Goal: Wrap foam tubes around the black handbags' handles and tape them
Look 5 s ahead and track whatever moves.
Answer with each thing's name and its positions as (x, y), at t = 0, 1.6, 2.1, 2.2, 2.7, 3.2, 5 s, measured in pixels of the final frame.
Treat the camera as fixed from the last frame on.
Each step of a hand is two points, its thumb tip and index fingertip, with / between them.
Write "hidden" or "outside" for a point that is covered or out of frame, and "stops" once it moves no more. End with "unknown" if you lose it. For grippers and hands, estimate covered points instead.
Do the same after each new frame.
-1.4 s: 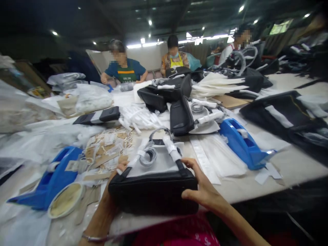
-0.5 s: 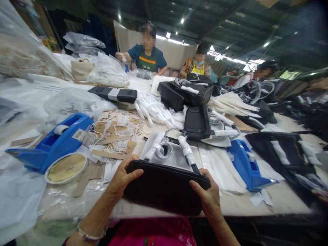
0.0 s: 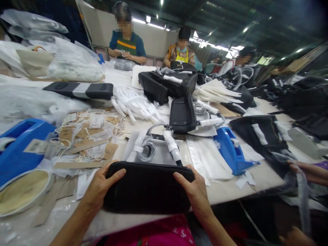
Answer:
black handbag with wrapped handles: (149, 184) (150, 182) (152, 181) (154, 180) (155, 183) (155, 186) (156, 184)
left hand: (125, 171)/(123, 166) (138, 172)/(155, 162) (134, 161)/(130, 149) (134, 156)/(126, 146) (133, 161)/(125, 149) (144, 157)/(148, 144) (150, 186)/(155, 169)
right hand: (176, 173)/(181, 177) (173, 151)/(175, 142) (176, 151)/(184, 143) (175, 151)/(183, 144) (175, 149)/(176, 141) (157, 168)/(151, 171) (161, 111)/(162, 110)

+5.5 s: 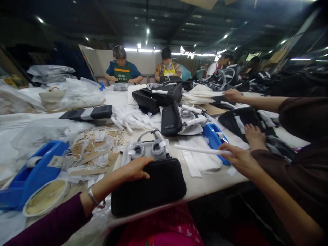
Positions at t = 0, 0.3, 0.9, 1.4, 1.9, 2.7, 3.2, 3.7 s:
white foam tube: (202, 150) (198, 160) (172, 159) hidden hidden hidden hidden hidden
left hand: (147, 178)/(154, 163) (147, 178)/(154, 165) (147, 180)/(153, 169) (147, 179)/(150, 170) (147, 167)/(147, 169) (140, 167)/(148, 164) (147, 144)/(151, 145) unknown
right hand: (222, 154)/(220, 154) (212, 161)/(209, 159) (175, 166)/(171, 165) (174, 169)/(176, 172) (158, 168)/(150, 162) (152, 172)/(147, 167) (155, 170)/(144, 165) (159, 142)/(151, 138)

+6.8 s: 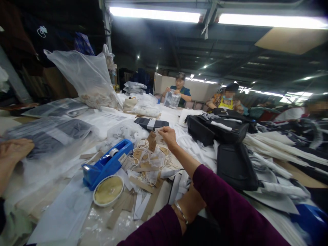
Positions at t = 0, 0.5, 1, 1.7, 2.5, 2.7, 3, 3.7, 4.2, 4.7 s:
black handbag with wrapped handles: hidden hidden (213, 232) outside outside stops
brown and white hang tag with string: (153, 140) (153, 126) (181, 126) (250, 183) (243, 194) (242, 200) (235, 201) (256, 202) (250, 185) hidden
right hand: (159, 132)/(159, 134) (157, 134)/(157, 134) (181, 125)/(182, 127) (245, 174)/(249, 180) (240, 183)/(239, 187) (238, 195)/(234, 196) (236, 203)/(223, 171) (252, 200)/(232, 184) (245, 180)/(242, 182) (220, 159)/(220, 159)

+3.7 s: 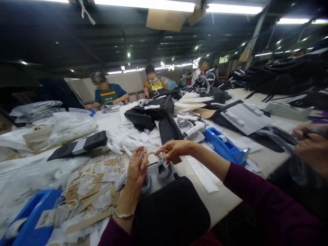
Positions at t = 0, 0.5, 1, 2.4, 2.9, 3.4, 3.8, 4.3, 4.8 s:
brown and white hang tag with string: (172, 158) (168, 148) hidden (153, 151) (148, 156) (147, 153) (151, 156) (156, 160) (170, 169)
left hand: (145, 153)/(143, 148) (145, 153)/(142, 150) (150, 164)/(156, 161) (148, 156)/(142, 156) (141, 155)/(134, 157) (140, 155)/(135, 156) (146, 159)/(147, 154) (149, 159)/(152, 153) (151, 161)/(157, 155)
right hand: (165, 160)/(157, 157) (159, 149)/(162, 150) (153, 139)/(154, 140) (157, 152)/(157, 149) (155, 155)/(153, 156) (156, 153)/(152, 152) (152, 156)/(151, 158) (158, 161)/(154, 164) (162, 172)/(158, 172)

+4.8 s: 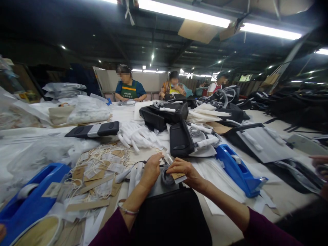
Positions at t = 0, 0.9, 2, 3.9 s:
black handbag with wrapped handles: (169, 215) (169, 215) (173, 220) (172, 221)
brown and white hang tag with string: (178, 176) (179, 151) hidden hidden
flat white wrapping strip: hidden hidden (227, 186) (210, 189)
left hand: (158, 162)/(165, 157) (163, 164)/(170, 162) (159, 166)/(163, 166) (159, 164)/(160, 166)
right hand: (171, 176)/(165, 175) (170, 155)/(170, 158) (243, 206)/(235, 206) (208, 176)/(203, 177)

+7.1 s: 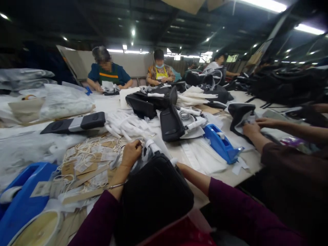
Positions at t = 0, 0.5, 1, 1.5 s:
black handbag with wrapped handles: (155, 193) (158, 194) (159, 195) (160, 196)
flat white wrapping strip: hidden outside (156, 184) (144, 148)
left hand: (140, 146)/(142, 147) (138, 143)/(139, 143) (136, 140)/(138, 139) (136, 146)/(139, 143)

